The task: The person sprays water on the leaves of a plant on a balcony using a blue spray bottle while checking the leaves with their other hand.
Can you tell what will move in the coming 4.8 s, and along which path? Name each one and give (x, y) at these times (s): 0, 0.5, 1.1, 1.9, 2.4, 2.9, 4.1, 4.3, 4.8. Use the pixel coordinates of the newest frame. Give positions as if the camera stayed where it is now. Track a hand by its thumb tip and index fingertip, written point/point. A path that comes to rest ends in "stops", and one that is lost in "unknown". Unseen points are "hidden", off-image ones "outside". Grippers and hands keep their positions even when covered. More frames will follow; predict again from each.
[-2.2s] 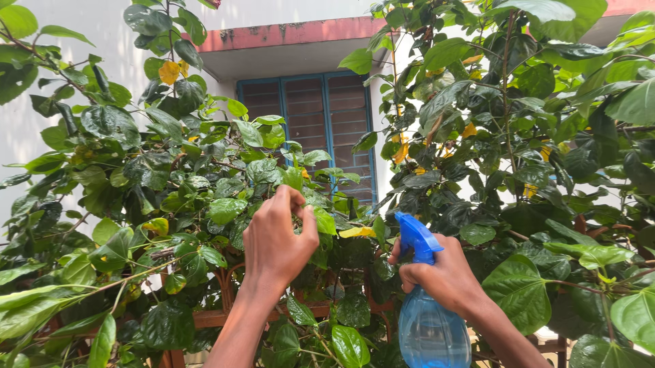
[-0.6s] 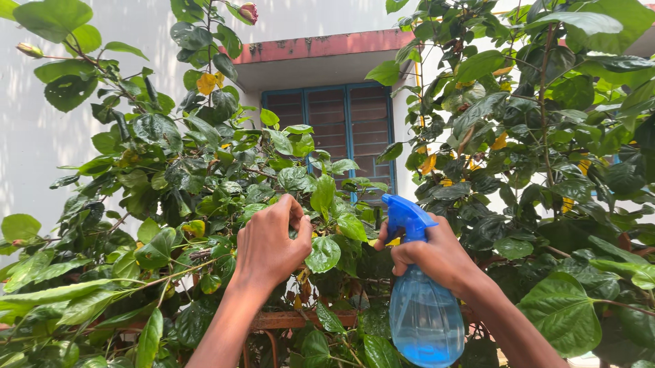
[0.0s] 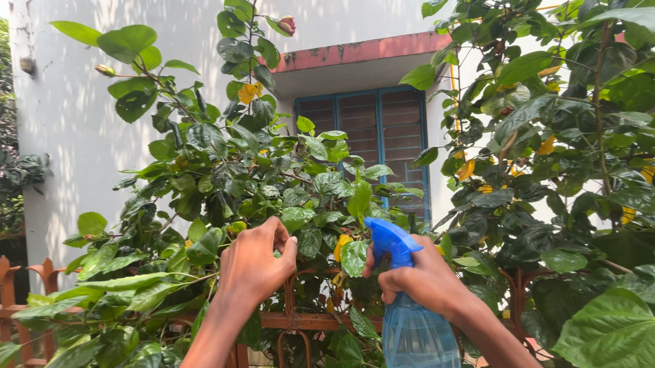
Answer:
blue spray bottle: (413, 312) (382, 317) (388, 330) (376, 334) (398, 330) (466, 336) (543, 336) (548, 334) (554, 330)
left hand: (293, 240)/(282, 241) (266, 248)/(256, 249) (267, 253)/(260, 257) (264, 261)/(255, 265) (295, 257)/(283, 260) (364, 248)/(355, 252) (537, 271)/(514, 258) (544, 278)/(517, 262) (549, 273)/(520, 260)
right hand: (385, 285)/(371, 264) (351, 298)/(343, 280) (354, 309)/(354, 303) (344, 317)/(336, 309) (369, 314)/(360, 300) (431, 309)/(423, 296) (508, 282)/(525, 274) (510, 274)/(514, 258) (508, 268)/(511, 250)

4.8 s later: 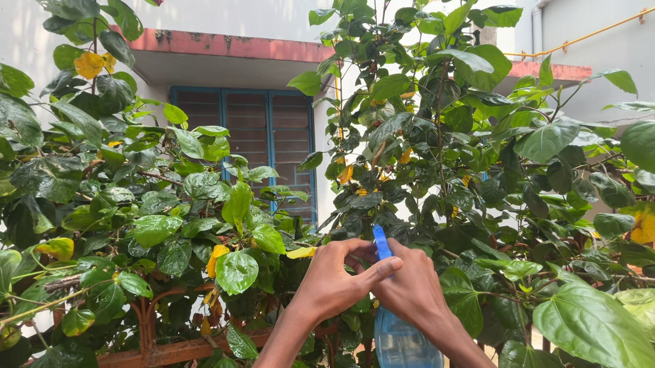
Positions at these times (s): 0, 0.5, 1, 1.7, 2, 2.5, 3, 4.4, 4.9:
blue spray bottle: (402, 316) (427, 314) (433, 327) (416, 336) (416, 343) (408, 354) outside outside outside
left hand: (397, 268)/(377, 258) (365, 229)/(363, 256) (360, 249)/(350, 267) (338, 280)/(322, 291) (335, 291)/(320, 297) (324, 298)/(310, 301) (322, 366)/(306, 353) outside outside
right hand: (369, 266)/(371, 248) (403, 267)/(407, 263) (405, 288)/(404, 291) (387, 302)/(386, 299) (388, 313)/(387, 311) (376, 331)/(368, 320) outside/(354, 362) outside outside

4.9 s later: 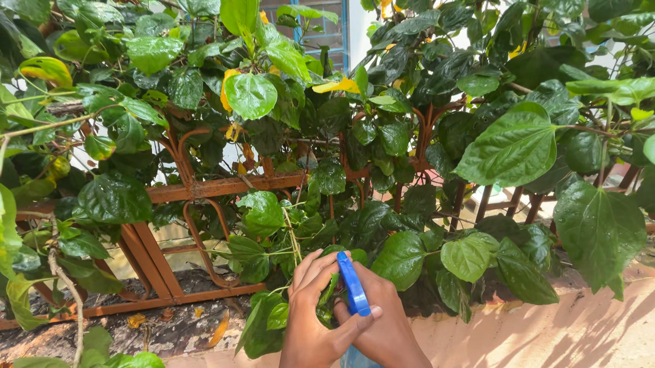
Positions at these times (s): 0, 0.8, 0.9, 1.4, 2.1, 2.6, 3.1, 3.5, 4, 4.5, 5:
blue spray bottle: (360, 325) (391, 289) (397, 279) (401, 267) (400, 280) (393, 269) (390, 288) (395, 293) (405, 299) (413, 302) (416, 310)
left hand: (378, 316)/(347, 262) (397, 263)/(362, 217) (375, 232)/(354, 213) (350, 218)/(342, 210) (348, 224)/(342, 218) (346, 227)/(339, 220) (336, 229)/(333, 221) (335, 230)/(330, 222) (336, 233)/(332, 228) (336, 236)/(333, 231) (337, 240)/(330, 231)
right hand: (340, 305)/(339, 264) (376, 258)/(370, 232) (379, 255)/(374, 233) (382, 245)/(382, 221) (380, 258)/(379, 237) (373, 248)/(372, 225) (367, 268)/(363, 241) (375, 273)/(367, 244) (383, 279)/(373, 245) (390, 285)/(380, 253) (391, 296)/(381, 269)

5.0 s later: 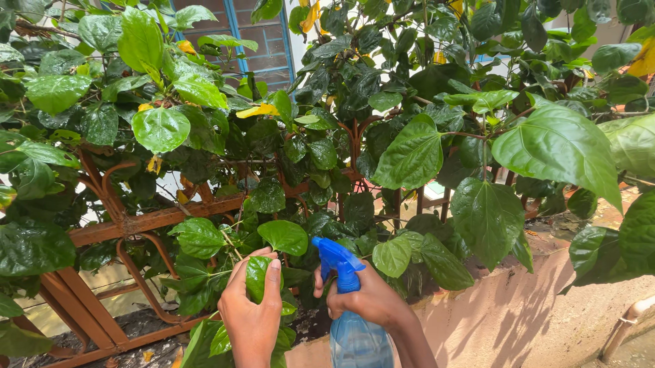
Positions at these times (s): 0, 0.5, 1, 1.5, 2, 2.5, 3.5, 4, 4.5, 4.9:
blue spray bottle: (355, 317) (361, 317) (363, 314) (353, 313) (348, 277) (326, 231) (305, 226) (296, 224) (274, 220) (206, 231)
left hand: (274, 262)/(268, 254) (269, 241)/(266, 223) (262, 238)/(262, 222) (258, 245)/(257, 228) (198, 230)/(205, 222) (137, 199)/(142, 199) (117, 212)/(118, 214) (118, 224)/(121, 227) (79, 232)/(85, 239) outside
right hand: (331, 308)/(321, 283) (338, 308)/(326, 287) (341, 309)/(328, 285) (330, 311)/(313, 291) (326, 269)/(314, 245) (293, 222)/(276, 200) (269, 220)/(258, 210) (260, 219)/(260, 203) (231, 219)/(226, 200) (152, 233)/(146, 218)

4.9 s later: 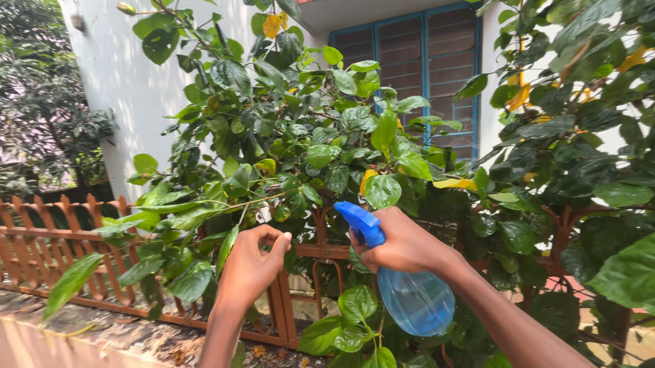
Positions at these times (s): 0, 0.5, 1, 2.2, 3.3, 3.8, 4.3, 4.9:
blue spray bottle: (402, 275) (364, 277) (347, 296) (347, 306) (358, 298) (369, 298) (377, 296) (366, 338)
left hand: (289, 235)/(285, 243) (251, 235)/(248, 243) (231, 255)/(227, 262) (228, 256)/(227, 266) (231, 241)/(225, 241) (248, 244)/(244, 247) (255, 245)/(247, 248) (247, 279)/(239, 280)
right hand: (367, 263)/(365, 251) (325, 262)/(322, 251) (309, 292)/(307, 286) (311, 311)/(304, 304) (323, 293)/(321, 284) (334, 284)/(331, 277) (345, 279)/(343, 267) (340, 323)/(333, 298)

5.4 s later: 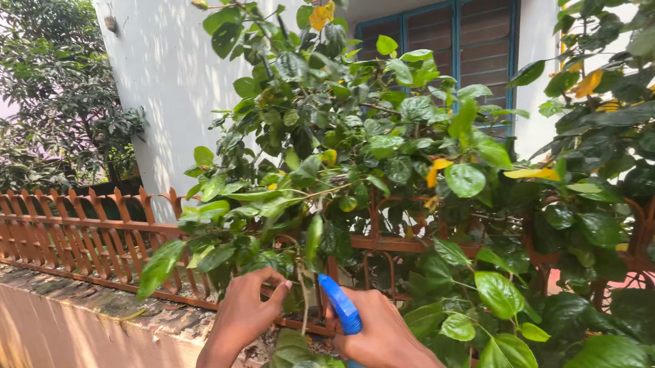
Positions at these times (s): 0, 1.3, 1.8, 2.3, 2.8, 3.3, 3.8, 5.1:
blue spray bottle: (352, 329) (244, 340) (233, 332) (246, 321) (265, 307) (225, 300) (208, 297) (214, 303)
left hand: (288, 282)/(281, 282) (195, 295)/(194, 294) (180, 295)/(172, 265) (206, 292)/(201, 279) (174, 267)/(183, 250) (192, 229)/(200, 229) (202, 222)/(229, 219) (209, 247)/(218, 235)
right hand: (338, 336)/(337, 318) (222, 346)/(226, 329) (213, 328)/(220, 316) (227, 314)/(230, 300) (248, 291)/(251, 278) (205, 303)/(214, 282) (189, 311)/(200, 290) (199, 319)/(203, 301)

